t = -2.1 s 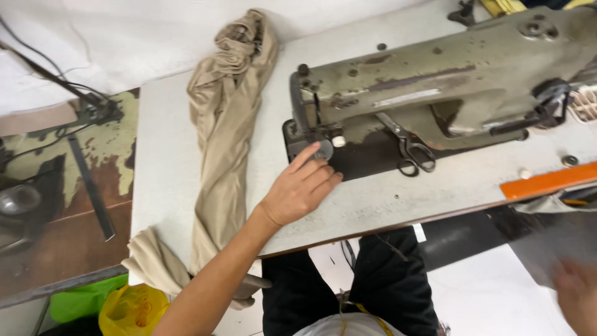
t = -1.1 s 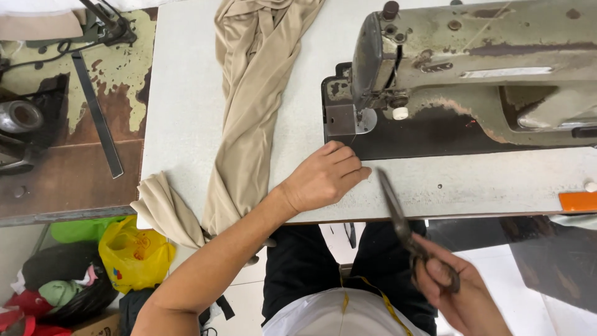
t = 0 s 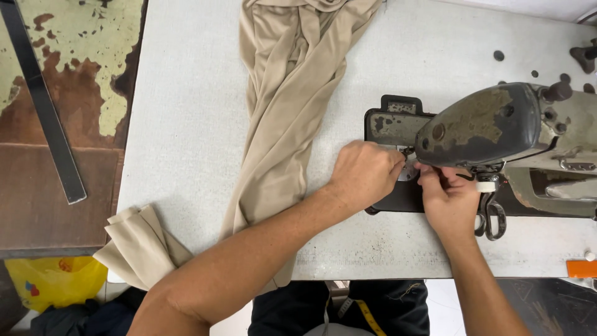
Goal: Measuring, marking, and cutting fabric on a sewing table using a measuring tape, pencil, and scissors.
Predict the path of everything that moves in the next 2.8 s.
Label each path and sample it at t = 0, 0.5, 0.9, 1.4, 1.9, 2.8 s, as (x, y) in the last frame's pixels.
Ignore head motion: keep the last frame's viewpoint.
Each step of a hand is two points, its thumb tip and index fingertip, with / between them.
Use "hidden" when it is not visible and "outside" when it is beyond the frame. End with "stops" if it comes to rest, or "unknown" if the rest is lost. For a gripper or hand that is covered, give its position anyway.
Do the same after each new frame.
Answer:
left hand: (396, 166)/(394, 167) (400, 163)/(398, 163) (401, 163)/(399, 164) (404, 164)/(401, 164) (402, 165)/(403, 161) (412, 169)/(412, 163)
right hand: (425, 167)/(417, 166) (424, 169)/(416, 166) (423, 169)/(415, 163) (424, 164)/(420, 159) (429, 165)/(423, 166) (418, 163)/(421, 189)

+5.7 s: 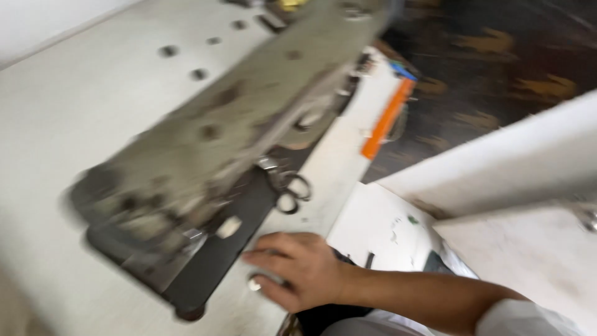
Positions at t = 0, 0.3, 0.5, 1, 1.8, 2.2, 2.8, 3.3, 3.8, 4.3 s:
small metal bobbin: (254, 283) (250, 278) (250, 278) (250, 278) (250, 278) (253, 284) outside outside outside hidden
metal bobbin case: hidden hidden hidden (299, 320) (292, 333) outside outside outside outside outside
right hand: (257, 277)/(245, 257) (270, 269)/(253, 252) (287, 279)/(265, 274) (308, 313)/(301, 319) (380, 109)/(380, 90) (268, 300)/(244, 282) outside (303, 326)/(304, 329) (302, 326)/(304, 330) outside/(284, 323)

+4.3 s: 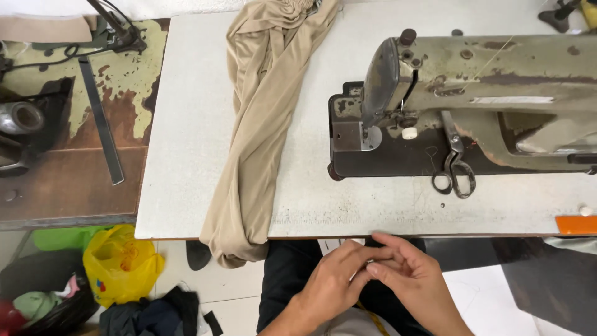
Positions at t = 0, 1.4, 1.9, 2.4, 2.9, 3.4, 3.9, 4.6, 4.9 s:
right hand: (372, 270)/(372, 237) (373, 167)/(373, 168) (360, 181)/(363, 187) (371, 186)/(376, 191) outside unknown

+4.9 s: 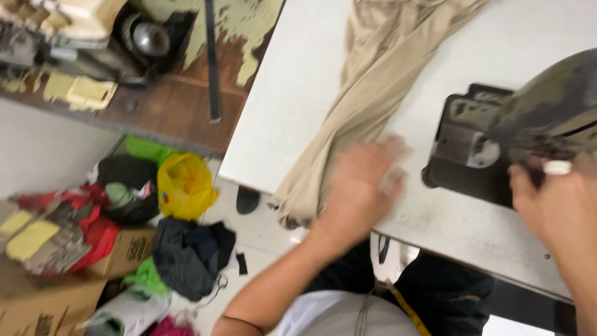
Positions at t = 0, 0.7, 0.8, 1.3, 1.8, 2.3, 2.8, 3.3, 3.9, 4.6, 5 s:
beige trousers: (373, 93) (347, 175) (377, 170) (391, 125) (441, 181) (441, 181) (441, 181) (411, 142) (407, 137) (427, 148) (424, 138)
yellow and white measuring tape: (396, 301) (396, 301) (396, 301) (396, 301) (396, 301) (403, 305) (406, 312) (425, 279) (432, 290) (445, 292) (437, 314)
left hand: (402, 175)/(403, 150) (327, 70)/(327, 89) (371, 42)/(355, 73) (440, 113)/(436, 84) (385, 260)/(385, 250) (408, 321)/(404, 332) (449, 283)/(454, 280) (426, 222)/(421, 220) (416, 244)/(411, 231) (450, 248)/(461, 238) (494, 214)/(492, 216)
right hand: (517, 170)/(524, 162) (354, 237)/(379, 271) (390, 228)/(400, 254) (476, 200)/(490, 176) (459, 286)/(469, 299) (417, 282)/(401, 281) (430, 312)/(412, 309) (469, 234)/(461, 229) (491, 242)/(477, 234) (531, 250)/(541, 225) (511, 278)/(512, 263)

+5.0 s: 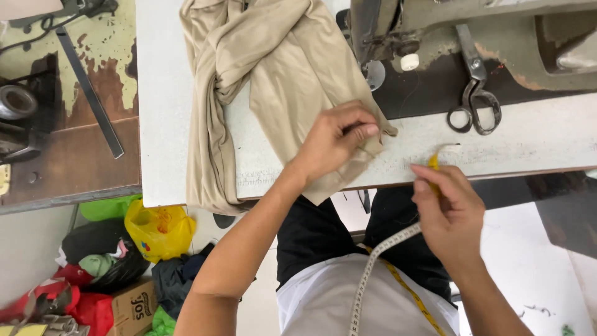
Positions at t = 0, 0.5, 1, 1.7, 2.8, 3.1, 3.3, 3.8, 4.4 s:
beige trousers: (280, 89) (280, 92) (277, 98) (276, 104) (280, 96) stops
yellow and white measuring tape: (392, 241) (380, 233) (383, 257) (400, 296) (390, 185) (412, 210) (401, 210) (416, 224) (332, 225)
left hand: (381, 131)/(382, 134) (373, 123)/(371, 125) (375, 127)/(372, 133) (381, 129)/(379, 130) (313, 159)/(311, 132) (356, 180)/(362, 173) (358, 180)/(361, 173) (360, 180)/(358, 167) (338, 185)/(339, 172)
right hand: (418, 183)/(413, 169) (392, 173)/(391, 182) (389, 192)/(393, 194) (434, 269)/(439, 295) (370, 200)/(352, 184) (379, 208)/(365, 198) outside/(593, 174) outside (356, 217)/(352, 207)

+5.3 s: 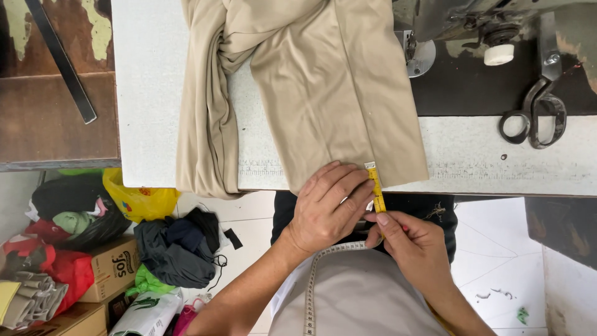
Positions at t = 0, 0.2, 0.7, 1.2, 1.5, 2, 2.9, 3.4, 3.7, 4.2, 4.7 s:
beige trousers: (298, 84) (298, 84) (298, 84) (298, 84) (298, 84) (298, 84) (271, 89) (295, 94) (293, 97) (306, 68) (297, 69)
yellow and white measuring tape: (359, 243) (361, 243) (314, 264) (315, 260) (320, 260) (345, 243) (289, 250) (386, 261) (368, 240) (391, 237) (391, 237)
orange pencil: hidden hidden (474, 208) (409, 147) (406, 163) (414, 172) (432, 191) (515, 182) (563, 177) outside outside
left hand: (372, 195)/(372, 183) (371, 195)/(373, 185) (372, 190)/(375, 185) (371, 189)/(371, 179) (374, 189)/(375, 178) (376, 216)/(379, 205) outside (378, 166)/(378, 154) (359, 198)/(363, 186) outside/(304, 46) outside/(300, 37)
right hand: (381, 220)/(366, 214) (381, 218)/(367, 215) (541, 170)/(454, 187) (392, 157)/(389, 162) (403, 161)/(399, 169) (362, 227)/(352, 220) (398, 175)/(395, 172) (427, 225)/(408, 221) (405, 211)/(392, 218) outside (391, 163)/(401, 159)

